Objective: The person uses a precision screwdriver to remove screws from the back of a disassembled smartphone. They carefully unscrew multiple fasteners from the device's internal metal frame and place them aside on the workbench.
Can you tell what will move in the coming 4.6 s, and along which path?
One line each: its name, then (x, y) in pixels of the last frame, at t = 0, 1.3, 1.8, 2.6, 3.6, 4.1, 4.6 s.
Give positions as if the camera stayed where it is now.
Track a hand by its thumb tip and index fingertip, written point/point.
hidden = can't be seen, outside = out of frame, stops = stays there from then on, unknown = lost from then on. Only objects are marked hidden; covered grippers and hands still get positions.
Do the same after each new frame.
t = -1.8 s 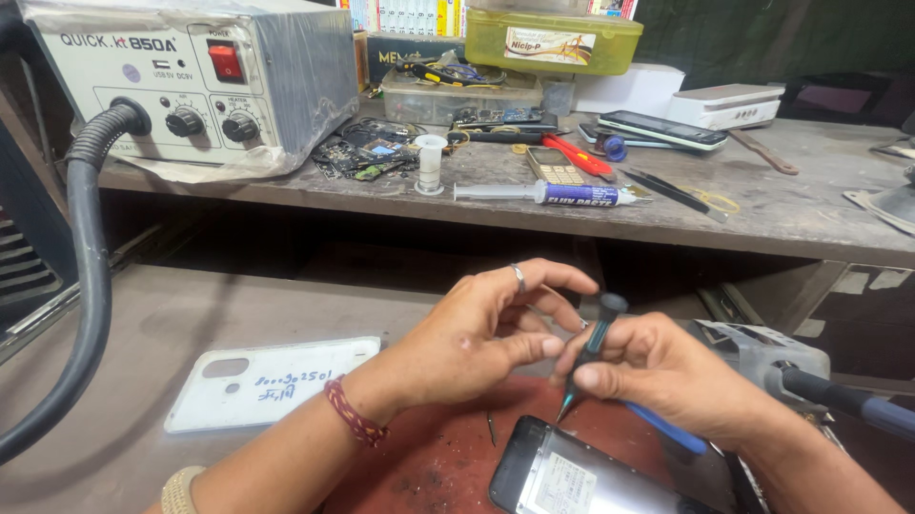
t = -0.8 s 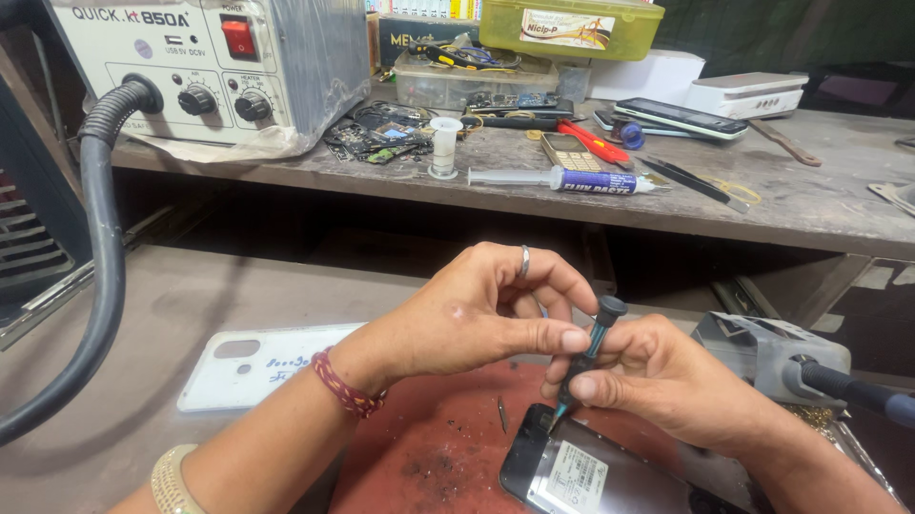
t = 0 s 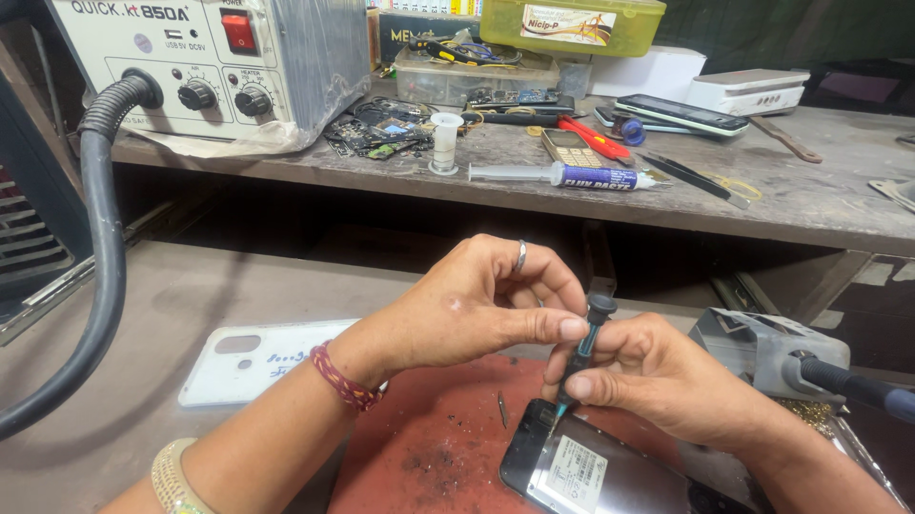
black and teal precision screwdriver: (579, 357) (560, 365) (560, 371) (563, 369) (569, 375) stops
left hand: (580, 333)/(581, 318) (573, 347)/(591, 336) (575, 361)/(592, 341) (571, 348)/(588, 324) (573, 353)/(610, 344) (573, 347)/(598, 349) (587, 352)/(588, 321)
right hand: (572, 387)/(553, 385) (562, 399)/(552, 390) (568, 399)/(551, 382) (564, 398)/(549, 383) (573, 397)/(550, 366) (580, 401)/(544, 379) (559, 410)/(552, 403)

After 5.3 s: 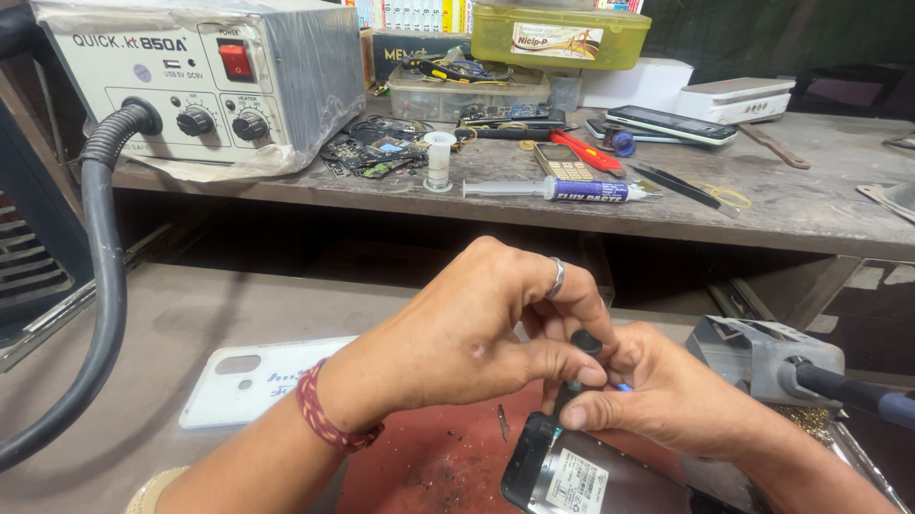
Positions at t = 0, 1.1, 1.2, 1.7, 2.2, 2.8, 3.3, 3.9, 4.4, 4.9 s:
left hand: (600, 380)/(605, 342) (577, 362)/(623, 361) (589, 364)/(613, 339) (568, 360)/(592, 364) (597, 376)/(620, 357) (600, 377)/(611, 349) (576, 354)/(613, 350) (574, 358)/(592, 350) (605, 375)/(615, 351) (577, 373)/(625, 360)

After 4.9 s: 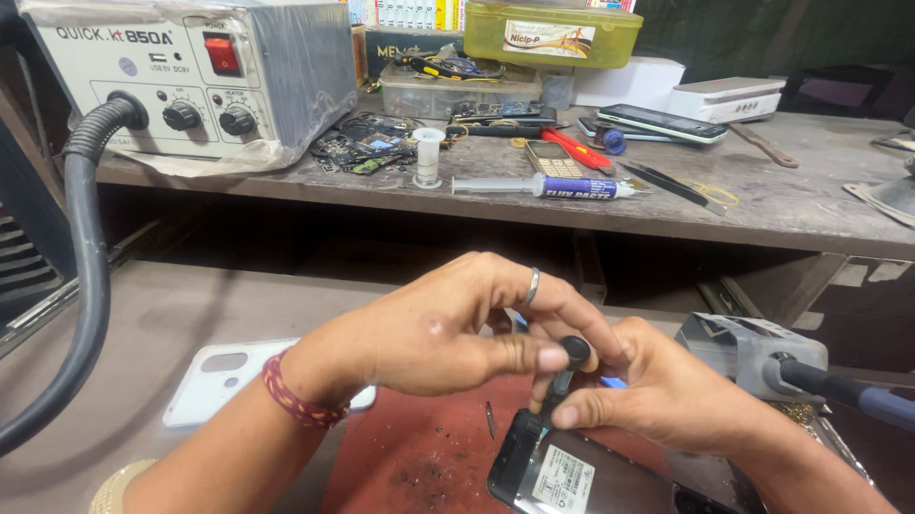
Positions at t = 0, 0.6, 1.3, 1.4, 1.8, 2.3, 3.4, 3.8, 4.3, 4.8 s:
left hand: (565, 370)/(613, 356) (539, 370)/(602, 349) (553, 377)/(618, 358) (581, 390)/(620, 336) (542, 364)/(612, 345) (585, 404)/(619, 323) (559, 383)/(626, 325) (580, 388)/(637, 302) (572, 412)/(627, 293) (560, 389)/(629, 300)
right hand: (560, 422)/(547, 400) (558, 423)/(540, 405) (558, 417)/(527, 330) (561, 421)/(532, 355) (562, 433)/(539, 382) (555, 432)/(551, 397) (544, 425)/(579, 402) (542, 435)/(564, 401) (560, 424)/(559, 407) (557, 427)/(556, 417)

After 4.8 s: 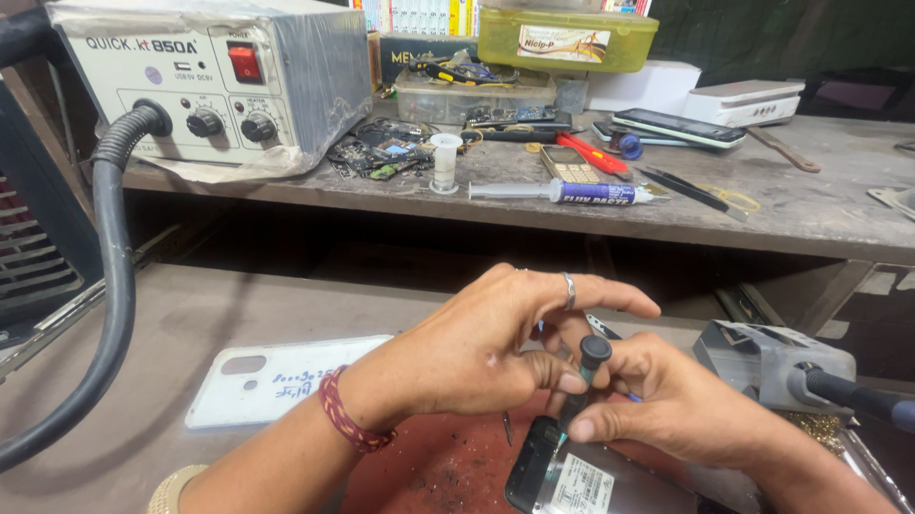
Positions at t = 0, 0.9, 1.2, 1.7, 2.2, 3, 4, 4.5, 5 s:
black and teal precision screwdriver: (578, 394) (578, 372) (566, 376) (570, 379) (572, 375) (581, 373) (587, 366) (581, 390) (582, 386)
disassembled smartphone with metal plate: (618, 487) (618, 487) (618, 487) (618, 487) (618, 487) (625, 504) (642, 513) outside outside
left hand: (578, 394)/(649, 304) (507, 388)/(525, 361) (445, 437)/(453, 426) (433, 435)/(447, 430) (439, 431)/(447, 430) (524, 458)/(525, 456) (570, 444)/(566, 440) (543, 471)/(545, 471) outside
right hand: (574, 432)/(572, 422) (575, 404)/(556, 391) (567, 405)/(554, 389) (569, 405)/(560, 392) (568, 405)/(557, 389) (582, 392)/(577, 402) (574, 379)/(565, 380) (577, 400)/(563, 360) (589, 398)/(553, 383)

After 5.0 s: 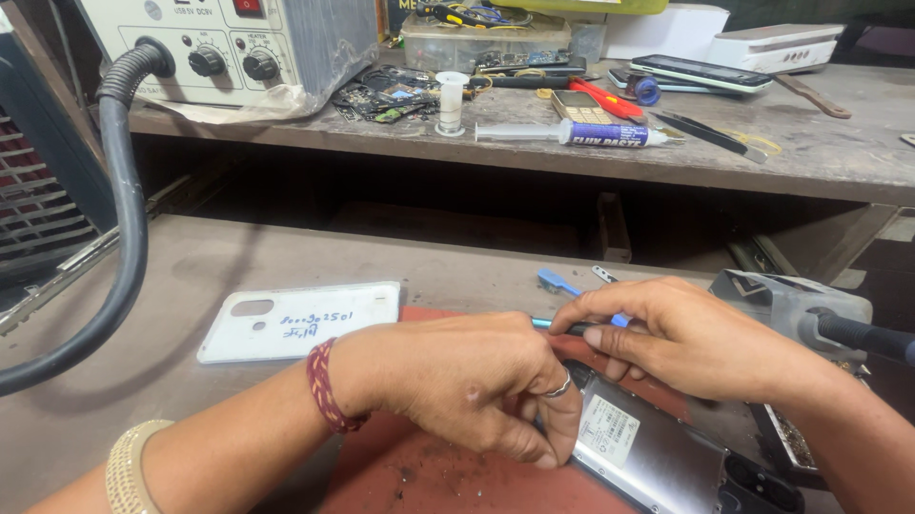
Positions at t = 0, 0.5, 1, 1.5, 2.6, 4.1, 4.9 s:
black and teal precision screwdriver: (589, 330) (584, 321) (580, 310) (580, 304) (595, 283) (566, 321) (565, 325)
disassembled smartphone with metal plate: (652, 454) (653, 447) (653, 447) (653, 447) (657, 447) (630, 427) (630, 430)
left hand: (541, 464)/(560, 461) (522, 458)/(535, 458) (504, 416)/(509, 410) (466, 384)/(479, 383) (521, 433)/(585, 358) (518, 368)/(548, 319) (522, 370)/(546, 324)
right hand: (596, 341)/(560, 328) (583, 322)/(552, 313) (580, 310)/(555, 304) (581, 309)/(556, 295) (600, 297)/(590, 272) (573, 344)/(546, 327) (571, 348)/(548, 333)

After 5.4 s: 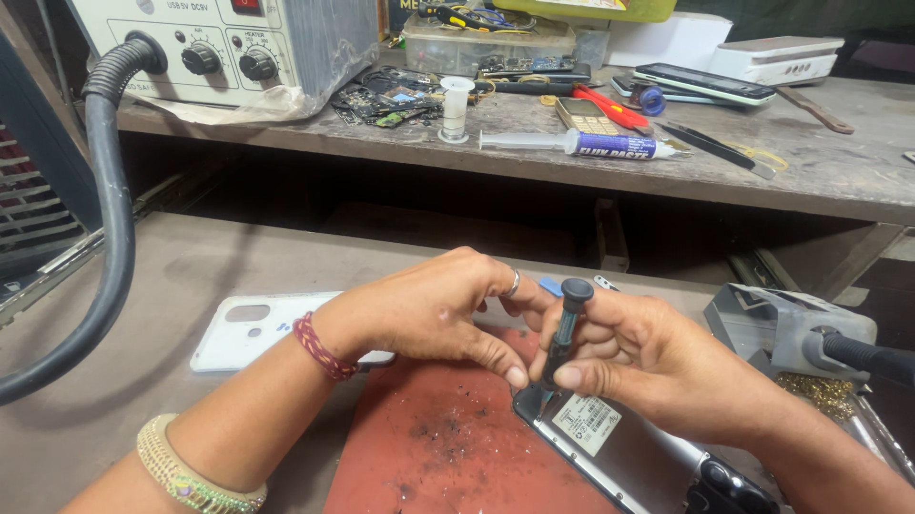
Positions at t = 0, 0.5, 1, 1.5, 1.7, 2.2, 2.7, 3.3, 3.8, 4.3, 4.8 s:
left hand: (524, 394)/(562, 323) (559, 363)/(580, 296) (582, 349)/(599, 305) (580, 337)/(616, 298) (580, 353)/(597, 299) (572, 341)/(612, 319) (585, 344)/(611, 318) (587, 337)/(599, 304) (587, 353)/(608, 312) (581, 336)/(623, 320) (594, 349)/(622, 316)
right hand: (560, 379)/(541, 354) (551, 391)/(540, 353) (550, 386)/(530, 328) (554, 382)/(549, 367) (556, 393)/(547, 379) (553, 393)/(537, 371) (562, 392)/(528, 361) (564, 407)/(547, 381) (562, 409)/(554, 387) (568, 393)/(545, 374) (564, 398)/(552, 371)

